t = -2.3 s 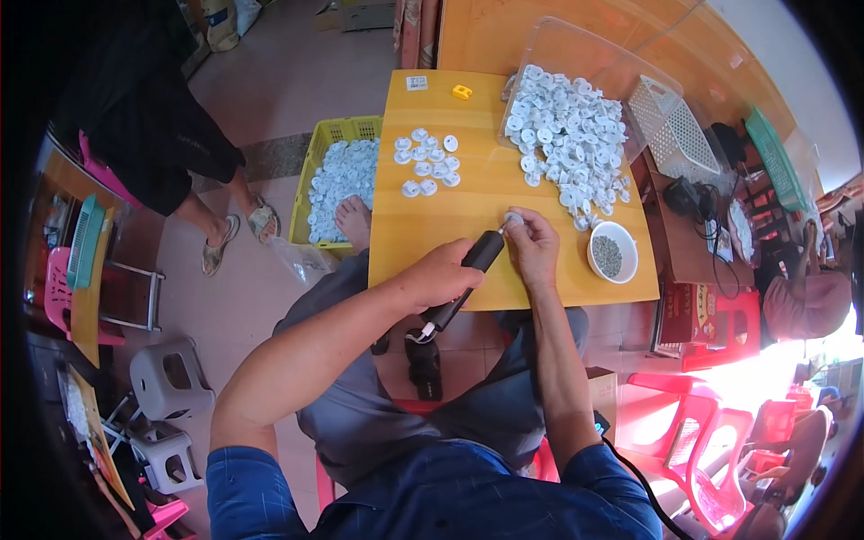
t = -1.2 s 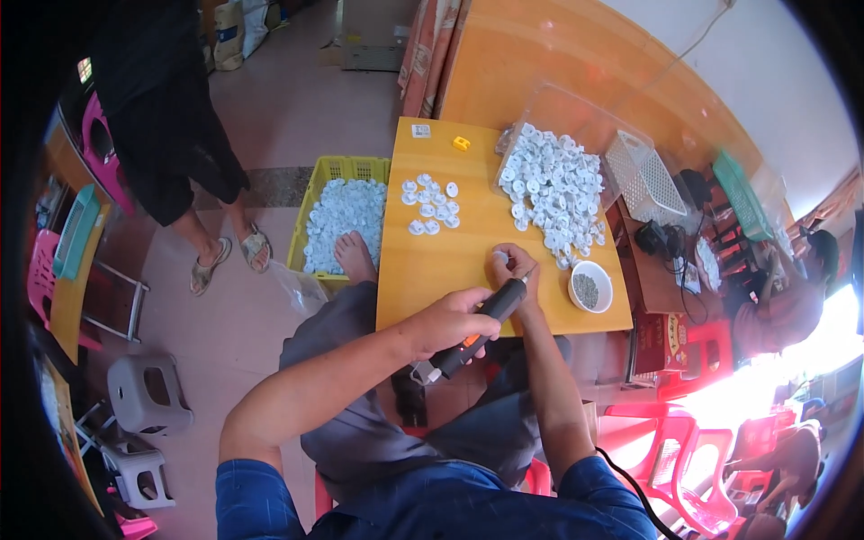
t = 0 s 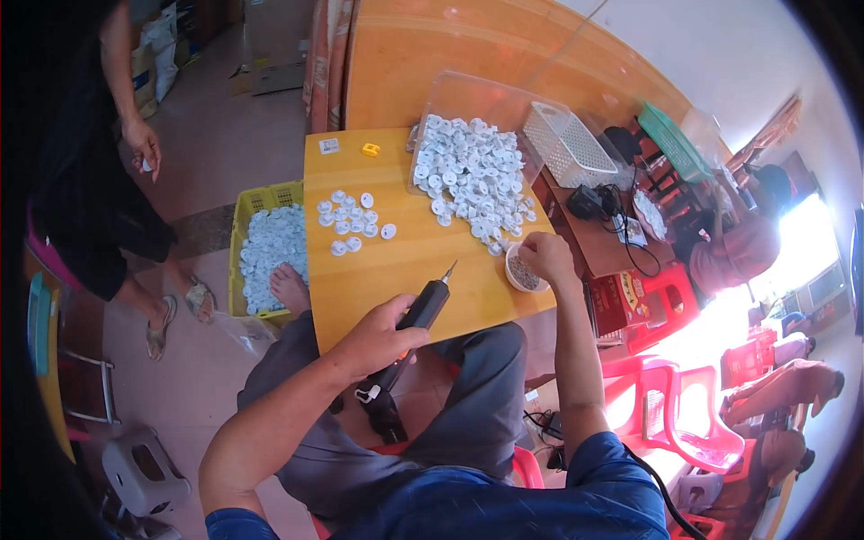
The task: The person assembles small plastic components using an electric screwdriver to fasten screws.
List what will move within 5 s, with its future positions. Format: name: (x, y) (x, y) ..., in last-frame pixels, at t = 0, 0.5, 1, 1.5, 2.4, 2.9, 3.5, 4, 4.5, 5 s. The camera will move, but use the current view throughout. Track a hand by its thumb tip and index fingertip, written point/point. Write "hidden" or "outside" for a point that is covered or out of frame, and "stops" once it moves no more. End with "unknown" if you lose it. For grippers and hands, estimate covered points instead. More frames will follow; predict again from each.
black electric screwdriver: (409, 333) (411, 336) (410, 336) (408, 332) (407, 335) (399, 320) stops
white round plastic part: hidden hidden hidden hidden hidden hidden (450, 224) (445, 247) (438, 254) (438, 256)
left hand: (428, 335)/(427, 309) (428, 338)/(428, 313) (429, 338)/(430, 315) (425, 336)/(426, 311) (426, 334)/(426, 316) (415, 321)/(411, 295) stops
right hand: (522, 249)/(525, 245) (516, 265)/(520, 265) (513, 248)/(515, 248) (449, 264)/(444, 262) (454, 262)/(451, 253) (454, 235)/(449, 226) (452, 220)/(446, 218) (458, 244)/(447, 235) (436, 254)/(433, 243) (434, 257)/(429, 249)

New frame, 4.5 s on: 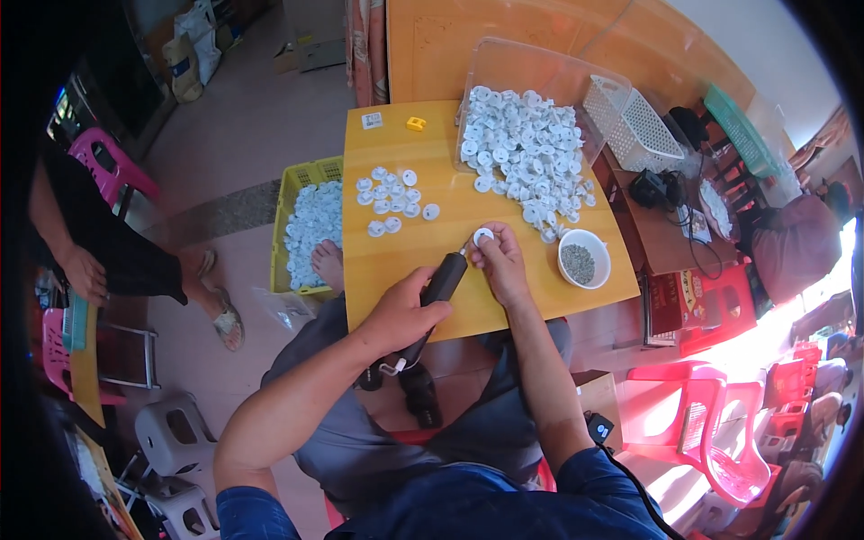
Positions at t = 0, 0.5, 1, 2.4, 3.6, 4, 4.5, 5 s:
black electric screwdriver: (432, 306) (433, 307) (433, 308) (432, 312) (406, 309) (428, 310) (431, 311) (439, 310)
white round plastic part: (483, 238) (483, 241) (479, 240) (480, 245) (458, 241) (472, 246) (474, 245) (482, 242)
left hand: (449, 308)/(445, 279) (449, 311)/(443, 282) (447, 313)/(442, 288) (444, 313)/(446, 287) (412, 309)/(423, 288) (439, 314)/(445, 292) (443, 308)/(448, 294) (444, 300)/(458, 285)
right hand: (481, 238)/(478, 225) (479, 241)/(474, 232) (476, 241)/(474, 231) (474, 245)/(472, 236) (444, 243)/(442, 233) (464, 250)/(461, 239) (468, 247)/(466, 236) (473, 239)/(470, 237)

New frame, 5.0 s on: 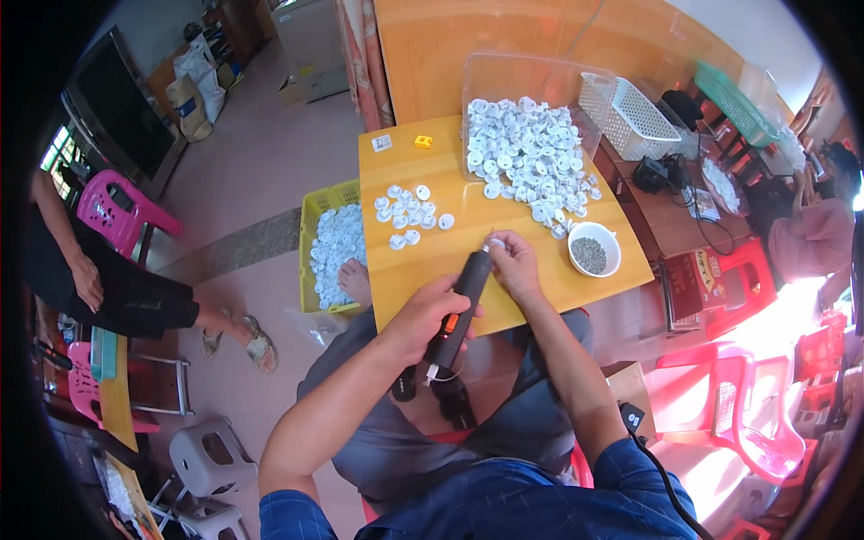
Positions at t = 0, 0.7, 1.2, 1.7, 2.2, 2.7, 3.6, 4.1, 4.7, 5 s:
black electric screwdriver: (460, 309) (457, 322) (464, 329) stops
white round plastic part: (495, 244) (444, 218) stops
left hand: (463, 299)/(476, 286) (466, 320)/(477, 289) (472, 331)/(484, 299) (471, 329)/(482, 298) (474, 331)/(484, 301) (471, 332)/(480, 300) (478, 331)/(488, 303) (477, 327)/(483, 301) (475, 329)/(483, 298) (469, 325)/(480, 300)
right hand: (488, 243)/(485, 242) (503, 231)/(501, 216) (586, 253)/(587, 254) (580, 250)/(582, 251) (580, 251)/(582, 252) (585, 226)/(589, 230) (522, 239)/(513, 242) (519, 236)/(513, 235) stops

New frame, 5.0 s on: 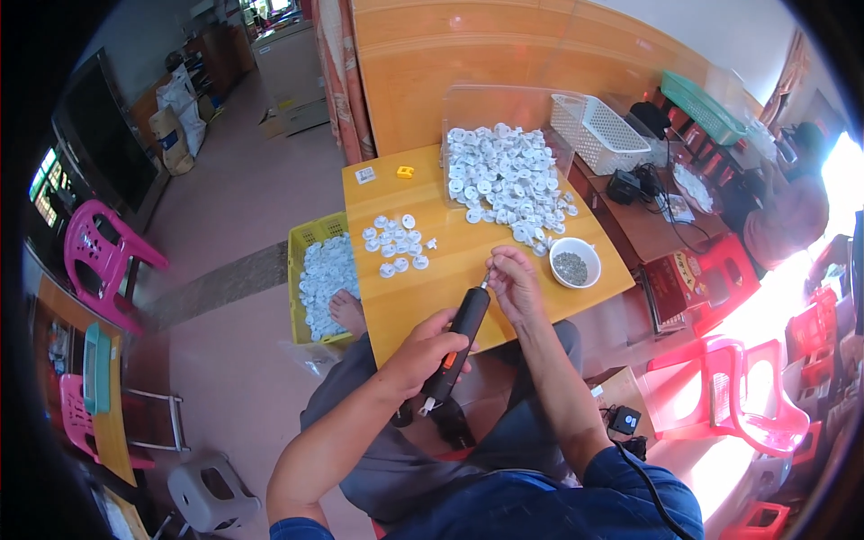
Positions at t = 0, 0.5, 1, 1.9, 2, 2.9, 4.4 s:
white round plastic part: hidden hidden hidden (502, 272) (500, 272) (489, 268) (479, 274)
left hand: (465, 341)/(472, 318) (462, 347)/(464, 316) (461, 336)/(455, 305) (464, 338)/(462, 306) (464, 338)/(461, 307) (462, 338)/(458, 309) (454, 335)/(446, 314)
right hand: (499, 258)/(496, 251) (490, 262)/(485, 250) (522, 258)/(520, 250) (508, 259)/(513, 257) (507, 258)/(513, 257) (485, 272)/(487, 264) (474, 273)/(475, 268)

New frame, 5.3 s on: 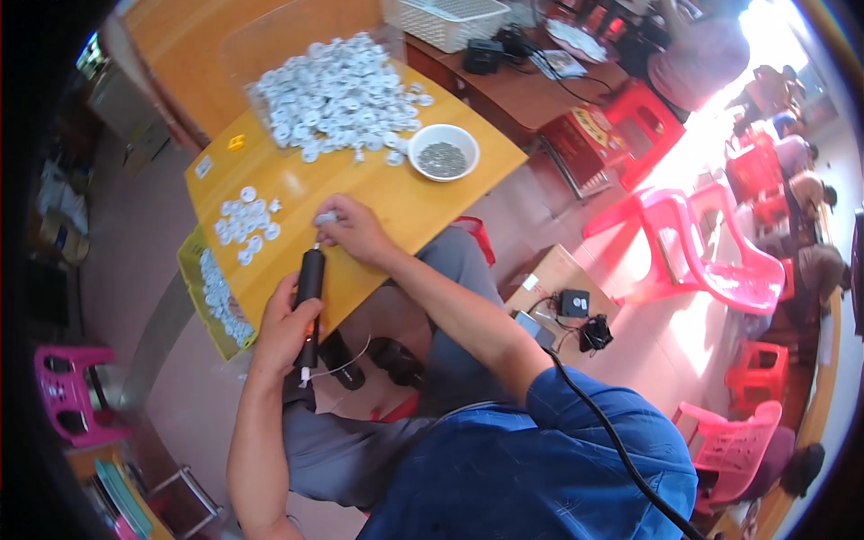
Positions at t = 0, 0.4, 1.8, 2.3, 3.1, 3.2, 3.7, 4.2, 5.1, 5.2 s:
black electric screwdriver: (309, 308) (309, 311) (321, 304) (323, 301) (325, 301) (325, 301) (325, 300) (295, 322) (269, 322) (273, 319)
white round plastic part: (325, 219) (328, 220) (328, 223) (330, 221) (331, 221) (331, 220) (331, 220) (326, 225) (276, 213) (276, 213)
left hand: (318, 303)/(312, 275) (317, 303)/(313, 278) (331, 297)/(326, 275) (332, 295)/(327, 276) (334, 292)/(332, 274) (334, 291)/(332, 274) (325, 285)/(333, 278) (285, 303)/(299, 295) (261, 306)/(271, 289) (267, 302)/(277, 285)
right hand: (321, 225)/(319, 217) (322, 225)/(321, 219) (332, 219)/(330, 214) (332, 220)/(330, 213) (334, 220)/(331, 212) (334, 220)/(331, 211) (333, 217)/(332, 210) (323, 229)/(323, 224) (399, 154)/(400, 151) (440, 140)/(443, 136)

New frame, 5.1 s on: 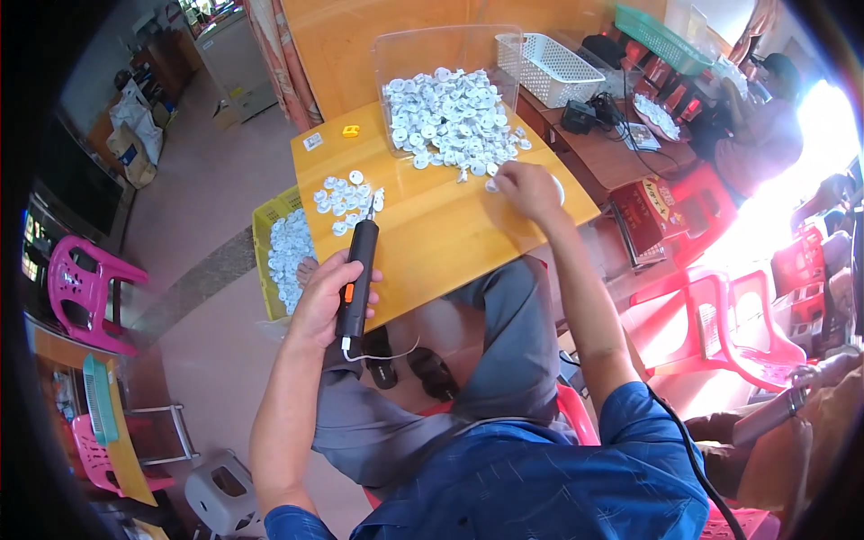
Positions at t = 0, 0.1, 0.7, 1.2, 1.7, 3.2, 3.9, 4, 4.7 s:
black electric screwdriver: (356, 279) (362, 278) (366, 278) (363, 276) (371, 281) hidden (388, 312) (389, 311) (383, 303)
left hand: (357, 263)/(367, 254) (364, 261)/(374, 252) (370, 263)/(379, 255) (366, 261)/(375, 253) (375, 267)/(382, 259) unknown
right hand: (499, 180)/(498, 178) (532, 178)/(534, 176) (521, 193)/(522, 192) (529, 173)/(531, 174) (507, 170)/(508, 172) (428, 219)/(428, 214) (424, 218)/(423, 209) (423, 217)/(421, 209) (417, 213)/(413, 205)

